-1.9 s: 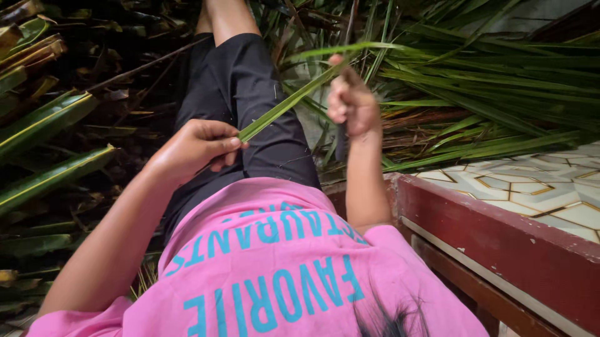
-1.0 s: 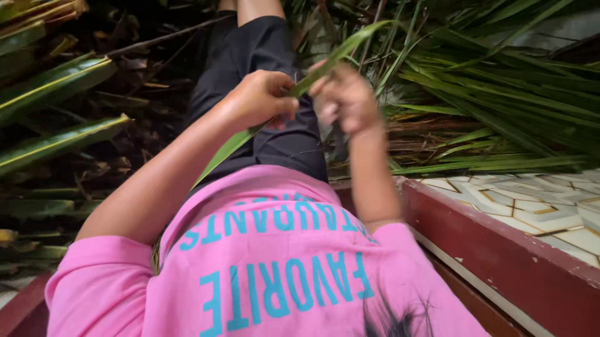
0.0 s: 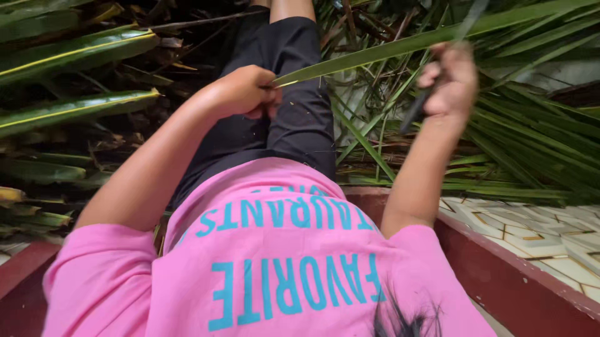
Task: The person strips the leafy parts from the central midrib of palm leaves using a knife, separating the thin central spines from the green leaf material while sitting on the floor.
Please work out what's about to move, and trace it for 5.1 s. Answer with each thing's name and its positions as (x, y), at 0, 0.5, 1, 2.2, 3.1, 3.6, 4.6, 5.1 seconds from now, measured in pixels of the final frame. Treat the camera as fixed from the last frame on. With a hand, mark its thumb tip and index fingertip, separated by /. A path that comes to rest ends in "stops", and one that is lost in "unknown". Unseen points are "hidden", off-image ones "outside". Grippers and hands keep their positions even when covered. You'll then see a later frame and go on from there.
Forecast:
black-handled knife: (442, 67) (342, 98) (334, 129) (357, 115) (386, 81) (341, 99) (344, 114) (374, 92)
green palm leaflet with midrib: (412, 44) (394, 36) (389, 37) (381, 40) (386, 54) (364, 47) (349, 64) (336, 87)
left hand: (274, 102)/(277, 109) (298, 91)/(292, 92) (296, 90)/(293, 92) (297, 112)/(295, 114) (263, 141)/(264, 144) (287, 101)/(295, 92) (293, 107)/(298, 109) (284, 126)/(290, 134)
right hand: (459, 49)/(445, 55) (337, 98)/(335, 82) (329, 130)/(319, 105) (351, 98)/(355, 75) (390, 73)/(387, 47) (345, 102)/(340, 67) (336, 109)/(330, 68) (376, 88)/(371, 53)

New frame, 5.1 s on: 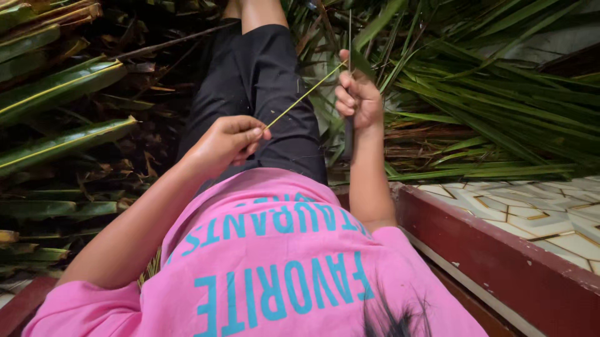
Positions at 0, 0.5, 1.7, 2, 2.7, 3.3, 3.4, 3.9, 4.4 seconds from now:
black-handled knife: (350, 92) (317, 117) (355, 91) (335, 93) (329, 109) (342, 91) (329, 97) (332, 90) (347, 105)
green palm leaflet with midrib: (309, 92) (289, 92) (263, 126) (265, 122) (230, 135) (230, 150) (230, 150) (233, 164) (236, 147)
left hand: (263, 137)/(269, 144) (291, 109)/(290, 103) (251, 149)/(257, 137) (286, 135)/(280, 118) (268, 115)/(263, 120) (259, 147)/(261, 127) (283, 132)/(280, 115) (325, 106)/(327, 105) (298, 111)/(297, 111)
right hand: (350, 87)/(342, 53) (306, 119)/(296, 80) (354, 78)/(349, 50) (330, 98)/(330, 59) (320, 103)/(312, 73) (340, 86)/(347, 54) (327, 99)/(332, 63) (330, 101)/(339, 62) (346, 105)/(337, 61)

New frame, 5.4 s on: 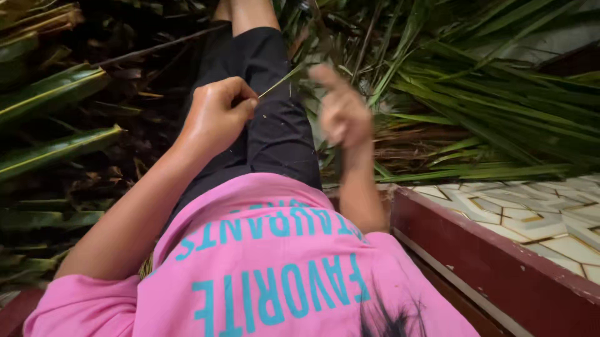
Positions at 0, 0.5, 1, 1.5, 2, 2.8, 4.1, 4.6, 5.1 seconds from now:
black-handled knife: (336, 112) (394, 100) (394, 98) (290, 119) (333, 98) (297, 124) (433, 91) (428, 98) (361, 79)
green palm leaflet with midrib: (211, 140) (212, 152) (275, 101) (269, 110) (185, 126) (271, 94) hidden hidden hidden
left hand: (256, 109)/(256, 107) (258, 107)/(263, 106) (254, 125)/(259, 124) (258, 121)/(268, 121) (142, 151)/(162, 147) (219, 149)/(227, 147) unknown
right hand: (338, 103)/(327, 76) (404, 79)/(401, 68) (398, 82)/(399, 54) (285, 136)/(278, 93) (331, 92)/(325, 71) (292, 122)/(275, 93) (444, 78)/(438, 61) (440, 77)/(433, 73) (364, 62)/(355, 58)

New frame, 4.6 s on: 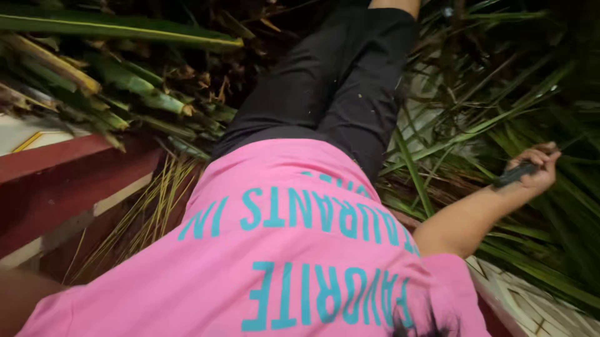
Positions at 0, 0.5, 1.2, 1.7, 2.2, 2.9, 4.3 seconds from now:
black-handled knife: (536, 163) (475, 110) (443, 144) (418, 147) (404, 134) (406, 115) (451, 140)
green palm leaflet with midrib: (94, 25) (94, 25) (94, 25) (73, 34) (183, 59) (198, 93) (197, 124)
right hand: (566, 148)/(559, 140) (489, 94)/(482, 86) (458, 129)/(452, 123) (425, 129)/(421, 120) (412, 124)/(426, 103) (405, 114)/(407, 128) (465, 123)/(458, 106)

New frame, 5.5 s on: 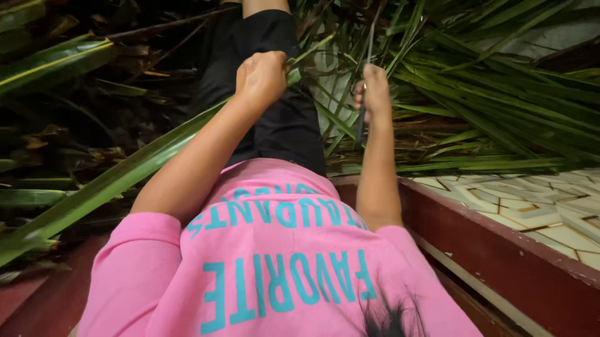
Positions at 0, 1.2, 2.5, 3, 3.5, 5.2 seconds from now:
black-handled knife: (365, 89) (365, 86) (338, 96) (323, 99) (344, 102) (376, 87)
green palm leaflet with midrib: (127, 171) (133, 167) (141, 171) (144, 164) (143, 166) (139, 173)
left hand: (280, 74)/(284, 75) (290, 82)/(296, 80) (299, 71)/(293, 80) (284, 85)/(290, 82) (289, 84)/(293, 84) (295, 103)/(304, 98)
right hand: (368, 70)/(363, 73) (369, 68)/(358, 62) (325, 80)/(334, 46) (320, 95)/(330, 61) (339, 73)/(337, 59) (370, 66)/(379, 42)

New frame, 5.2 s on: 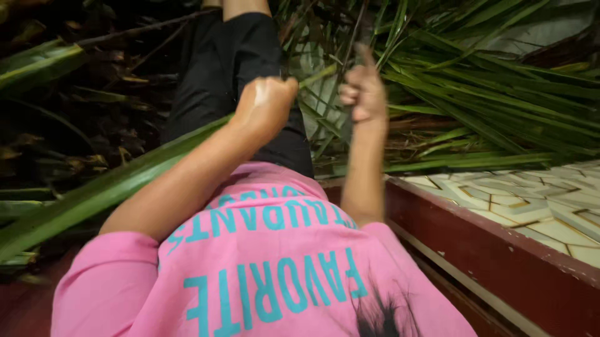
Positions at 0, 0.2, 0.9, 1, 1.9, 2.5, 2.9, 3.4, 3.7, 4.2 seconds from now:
black-handled knife: (356, 89) (365, 93) (360, 95) (352, 104) (323, 84) (307, 94) (309, 99) (295, 100) (314, 94) (320, 90)
green palm leaflet with midrib: (117, 183) (106, 186) hidden hidden (314, 29) (322, 28) (324, 22) (318, 16) (325, 23) (332, 24)
left hand: (276, 107)/(286, 102) (279, 82)/(296, 69) unknown
right hand: (349, 69)/(356, 44) (362, 79)/(367, 63) (356, 81)/(340, 86) (360, 80)/(352, 97) (323, 64)/(324, 57) (300, 91)/(299, 70) (299, 93)/(298, 72) (291, 98)/(285, 75) (306, 86)/(302, 72) (314, 83)/(311, 60)

